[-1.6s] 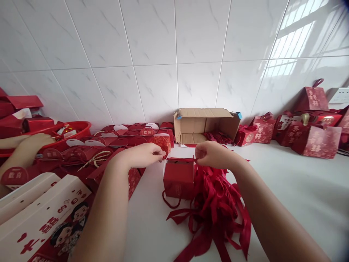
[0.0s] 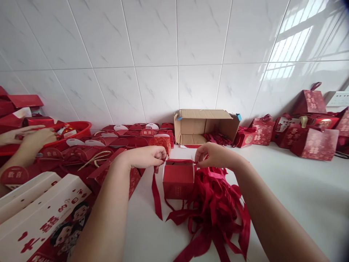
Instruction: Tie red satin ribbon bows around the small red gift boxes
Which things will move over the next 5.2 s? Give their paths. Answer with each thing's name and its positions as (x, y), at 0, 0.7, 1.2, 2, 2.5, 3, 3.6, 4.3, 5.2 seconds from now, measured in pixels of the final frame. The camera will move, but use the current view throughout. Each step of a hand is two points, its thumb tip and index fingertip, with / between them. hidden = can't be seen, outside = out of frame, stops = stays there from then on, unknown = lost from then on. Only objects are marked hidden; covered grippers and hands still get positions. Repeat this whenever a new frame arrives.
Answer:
red satin ribbon: (178, 161) (177, 161) (177, 161) (175, 164) (178, 166) (178, 167) (178, 165) (171, 158) (167, 149)
left hand: (166, 163)/(165, 163) (169, 160)/(157, 164) (170, 158)/(166, 156) (176, 170)/(171, 169) (175, 175)/(164, 166) (175, 175)/(164, 165) (175, 176)/(171, 163) (176, 137)/(167, 139) (163, 128)/(166, 116)
right hand: (199, 166)/(197, 165) (199, 167)/(195, 165) (187, 166)/(186, 153) (179, 176)/(177, 165) (192, 157)/(193, 151) (184, 172)/(187, 168) (183, 174)/(184, 164) (182, 174)/(185, 166) (195, 137)/(193, 133)

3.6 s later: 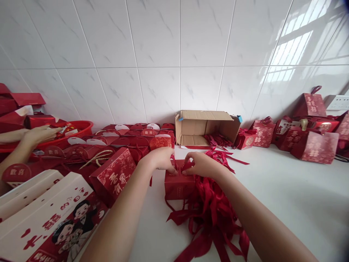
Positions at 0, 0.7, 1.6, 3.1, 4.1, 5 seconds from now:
small red gift box: (180, 182) (180, 182) (180, 182) (177, 187) (176, 191) (176, 191)
red satin ribbon: (179, 165) (173, 158) (170, 149) (160, 155) (162, 148) (161, 149)
left hand: (177, 176)/(172, 163) (179, 137)/(170, 139) (166, 128)/(170, 116) (138, 100)/(144, 119) (153, 106)/(160, 117) (161, 110)/(162, 113)
right hand: (184, 174)/(185, 164) (184, 174)/(186, 166) (197, 138)/(196, 134) (198, 121)/(193, 123) (196, 120)/(194, 122) (204, 115)/(201, 116)

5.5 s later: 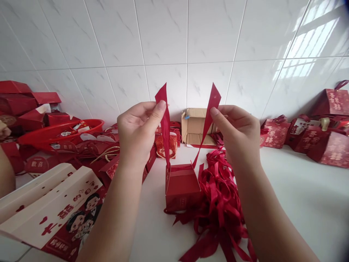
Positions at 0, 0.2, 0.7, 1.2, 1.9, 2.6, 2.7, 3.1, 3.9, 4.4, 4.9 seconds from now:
small red gift box: (183, 190) (183, 190) (181, 181) (182, 184) (182, 185) (182, 185) (182, 185) (183, 193) (182, 190) (183, 189) (186, 195)
red satin ribbon: (166, 146) (165, 145) (161, 143) (165, 144) (190, 123) (178, 130) (180, 127) (183, 165) (183, 174) (182, 172) (187, 162)
left hand: (165, 103)/(166, 108) (157, 102)/(157, 105) (140, 99)/(141, 102) (155, 102)/(156, 107) (192, 124)/(184, 115) (179, 116)/(182, 116) (176, 114)/(178, 112) (131, 161)/(144, 155) (176, 173)/(170, 169) (172, 174)/(162, 174) (183, 160)/(179, 155)
right hand: (215, 112)/(210, 114) (217, 110)/(213, 113) (225, 107)/(223, 110) (220, 108)/(218, 112) (192, 125)/(186, 128) (191, 130)/(181, 127) (195, 127)/(187, 122) (233, 165)/(238, 173) (188, 176)/(205, 180) (200, 172)/(212, 174) (201, 159)/(200, 165)

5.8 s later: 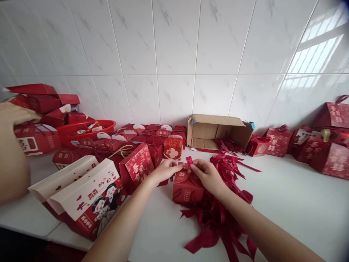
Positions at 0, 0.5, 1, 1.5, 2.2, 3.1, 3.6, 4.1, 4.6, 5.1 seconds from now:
red satin ribbon: (189, 164) (187, 170) (189, 168) (189, 167) (189, 172) (194, 170) (191, 167) (191, 171) (189, 169) (188, 174)
left hand: (185, 164)/(179, 170) (190, 167)/(185, 178) (190, 168)/(190, 163) (189, 164)/(188, 167) (190, 162)/(189, 166) (182, 161)/(181, 159) (190, 166)/(192, 166) (188, 169)/(189, 170) stops
right hand: (189, 164)/(189, 172) (188, 173)/(184, 177) (189, 164)/(196, 177) (191, 164)/(199, 168) (189, 171)/(189, 172) (193, 160)/(192, 172) (195, 158)/(190, 169) (198, 169)/(192, 167) (194, 167)/(194, 169) (189, 174)/(189, 163)

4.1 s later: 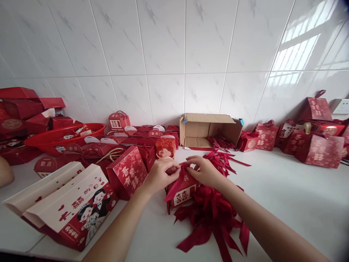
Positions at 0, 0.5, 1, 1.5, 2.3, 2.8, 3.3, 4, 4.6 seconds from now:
left hand: (179, 169)/(180, 171) (176, 169)/(177, 170) (178, 170)/(179, 170) (176, 166)/(178, 168) (178, 165)/(179, 168) (175, 162)/(176, 165) (177, 164)/(178, 167) (176, 164)/(176, 168) (179, 171)/(176, 173)
right hand: (189, 169)/(183, 167) (184, 167)/(184, 169) (179, 174)/(180, 164) (179, 169)/(181, 164) (179, 167)/(190, 171) (181, 170)/(191, 172) stops

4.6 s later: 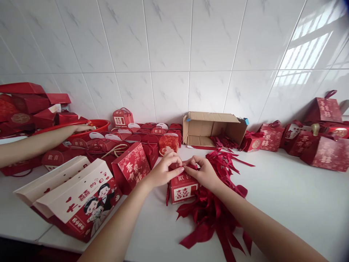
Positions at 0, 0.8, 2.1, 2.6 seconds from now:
right hand: (184, 167)/(196, 169) (186, 172)/(190, 167) (190, 162)/(192, 163) (191, 163)/(196, 162)

